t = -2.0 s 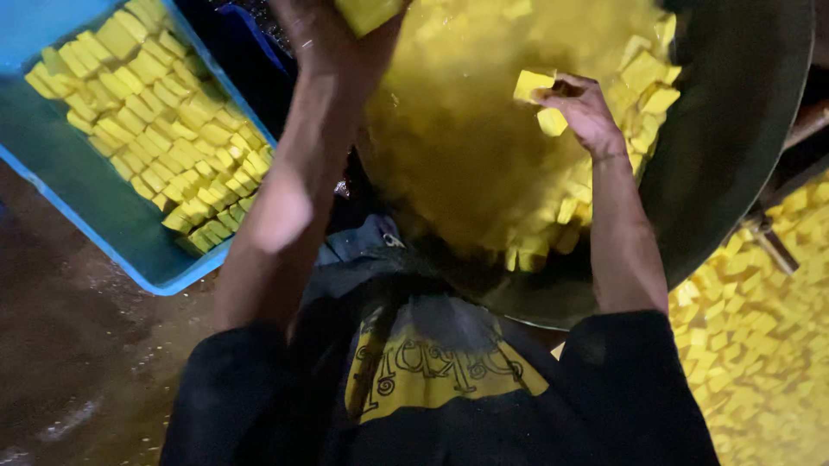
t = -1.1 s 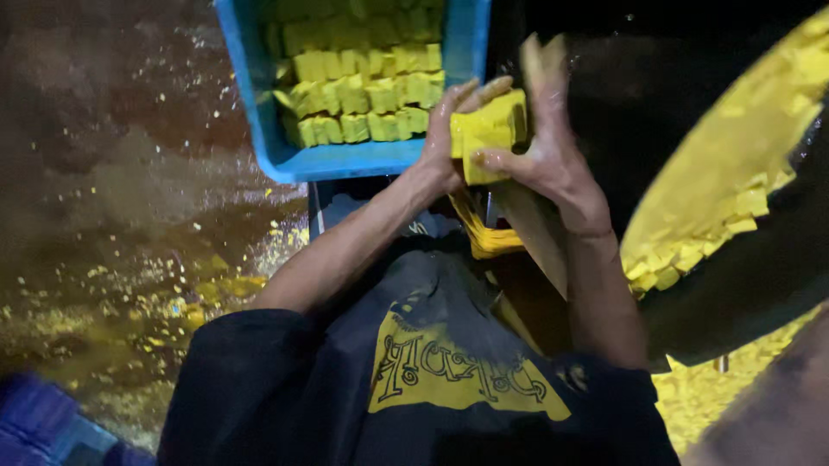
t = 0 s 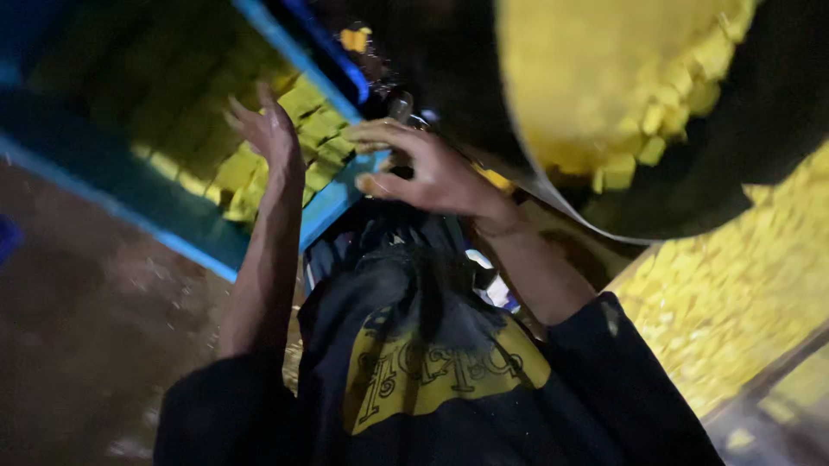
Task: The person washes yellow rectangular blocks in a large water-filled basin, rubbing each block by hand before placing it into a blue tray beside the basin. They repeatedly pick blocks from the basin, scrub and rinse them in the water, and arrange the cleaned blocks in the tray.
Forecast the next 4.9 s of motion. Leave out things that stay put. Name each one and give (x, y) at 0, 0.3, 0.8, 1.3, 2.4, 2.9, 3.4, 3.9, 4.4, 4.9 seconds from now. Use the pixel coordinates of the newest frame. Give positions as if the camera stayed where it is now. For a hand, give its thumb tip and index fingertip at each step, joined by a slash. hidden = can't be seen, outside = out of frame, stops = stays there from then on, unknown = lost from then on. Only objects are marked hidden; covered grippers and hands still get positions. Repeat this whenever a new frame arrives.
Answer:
stack of yellow blocks: hidden hidden hidden hidden outside outside outside outside (381, 92) (245, 124)
left hand: (261, 67)/(219, 82) (581, 69)/(585, 35) (564, 106)/(561, 108) outside outside unknown
right hand: (367, 191)/(350, 138) (607, 119)/(613, 90) (561, 130)/(559, 121) unknown

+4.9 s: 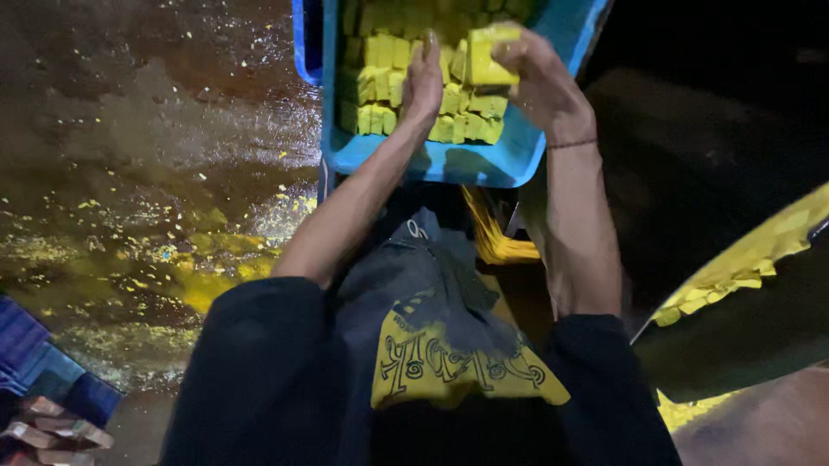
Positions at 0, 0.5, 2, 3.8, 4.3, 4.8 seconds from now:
stack of yellow blocks: (491, 57) (382, 58) hidden hidden hidden hidden
left hand: (446, 34)/(436, 33) (450, 121)/(440, 96) (611, 212)/(624, 192) unknown
right hand: (507, 60)/(485, 38) (369, 43)/(391, 14) (695, 224)/(688, 220) (707, 234)/(737, 217) (684, 197)/(676, 205) (692, 221)/(687, 208)

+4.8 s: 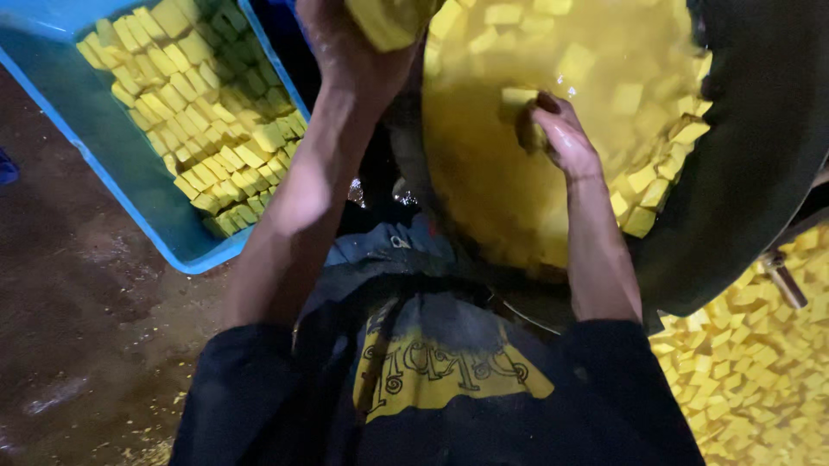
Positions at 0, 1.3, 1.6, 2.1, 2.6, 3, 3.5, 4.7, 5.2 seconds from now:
stack of yellow blocks: (389, 19) (230, 89) (252, 118) hidden hidden hidden hidden hidden hidden
stack of yellow blocks: hidden hidden hidden hidden hidden hidden hidden outside (361, 15)
left hand: outside (173, 78)/(223, 59) (213, 84)/(252, 94) (405, 51)/(389, 23) (440, 177)/(444, 166) (430, 175)/(438, 161) (515, 82)/(527, 70) outside outside
right hand: (518, 112)/(510, 105) (200, 92)/(225, 80) (224, 115)/(237, 75) (432, 182)/(443, 142) (509, 198)/(505, 188) (559, 107)/(552, 105) (530, 107)/(555, 93) (508, 17)/outside (512, 48)/outside

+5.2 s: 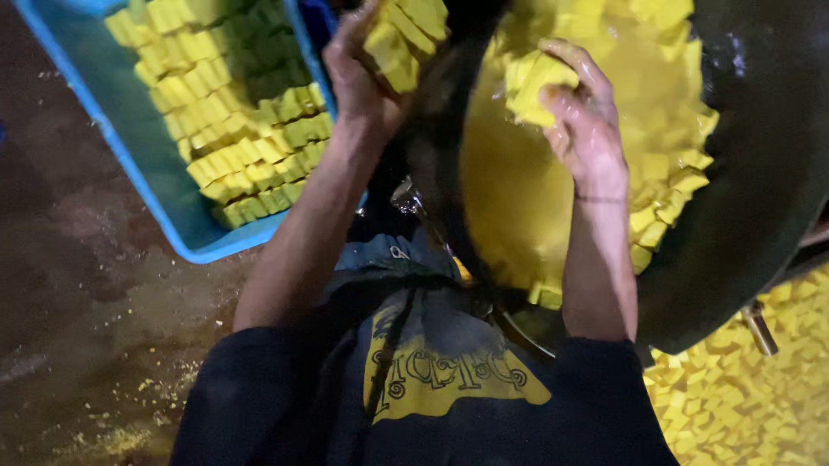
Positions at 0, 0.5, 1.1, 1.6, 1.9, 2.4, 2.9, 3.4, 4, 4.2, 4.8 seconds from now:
stack of yellow blocks: (405, 39) (320, 132) (211, 142) hidden hidden hidden hidden hidden hidden hidden hidden
stack of yellow blocks: hidden hidden hidden hidden hidden hidden (558, 126) (573, 82) (611, 140) (599, 82) (563, 41)
left hand: (365, 14)/outside (282, 79)/(341, 76) (282, 204)/(265, 185) (290, 93)/(256, 58) (542, 186)/(561, 168) (512, 200)/(524, 190) (560, 131)/(562, 125) (591, 86)/(600, 71) (620, 93)/(642, 106) (603, 32)/(625, 45) outside
right hand: (549, 93)/(547, 44) (300, 162)/(284, 90) (190, 145)/(204, 110) (313, 190)/(313, 145) (559, 215)/(583, 198) (543, 211)/(550, 210) (622, 93)/(615, 98) (623, 103)/(623, 89) (631, 119)/(643, 114) (625, 76)/(609, 74) (546, 60)/(546, 57)

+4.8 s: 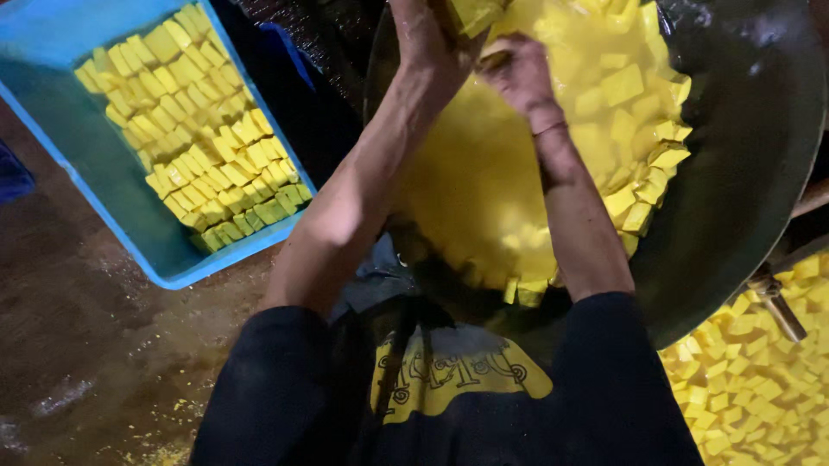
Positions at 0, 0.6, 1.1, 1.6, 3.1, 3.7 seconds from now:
stack of yellow blocks: (477, 13) (320, 30) (242, 115) (131, 120) hidden hidden
left hand: outside (273, 7)/outside (238, 85)/(272, 64) (154, 128)/(164, 116) (473, 198)/(478, 196) (516, 131)/(521, 135)
right hand: (468, 36)/(470, 34) (451, 82)/(447, 56) (189, 128)/(180, 62) (112, 121)/(127, 123) (523, 230)/(526, 212) (548, 116)/(546, 95)

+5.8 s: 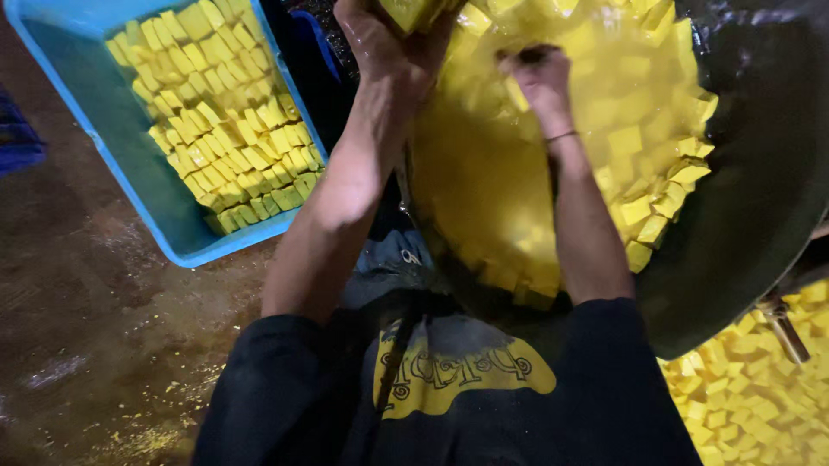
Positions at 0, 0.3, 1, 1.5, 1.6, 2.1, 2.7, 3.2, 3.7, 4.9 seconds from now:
stack of yellow blocks: (414, 12) (404, 12) (344, 84) (253, 85) (229, 71) hidden hidden hidden hidden hidden
left hand: outside outside (331, 59)/(351, 30) (207, 60)/(258, 50) (181, 49)/(229, 54) (260, 91)/(256, 92) (520, 191)/(538, 184) (467, 157)/(473, 154) (499, 159)/(498, 152) unknown
right hand: (499, 26)/(472, 41) (477, 95)/(493, 95) (314, 100)/(322, 70) (216, 93)/(225, 72) (207, 77)/(221, 51) (232, 104)/(251, 75) (527, 241)/(544, 222) (528, 227)/(526, 223) (584, 134)/(583, 136) (577, 208)/(585, 179)

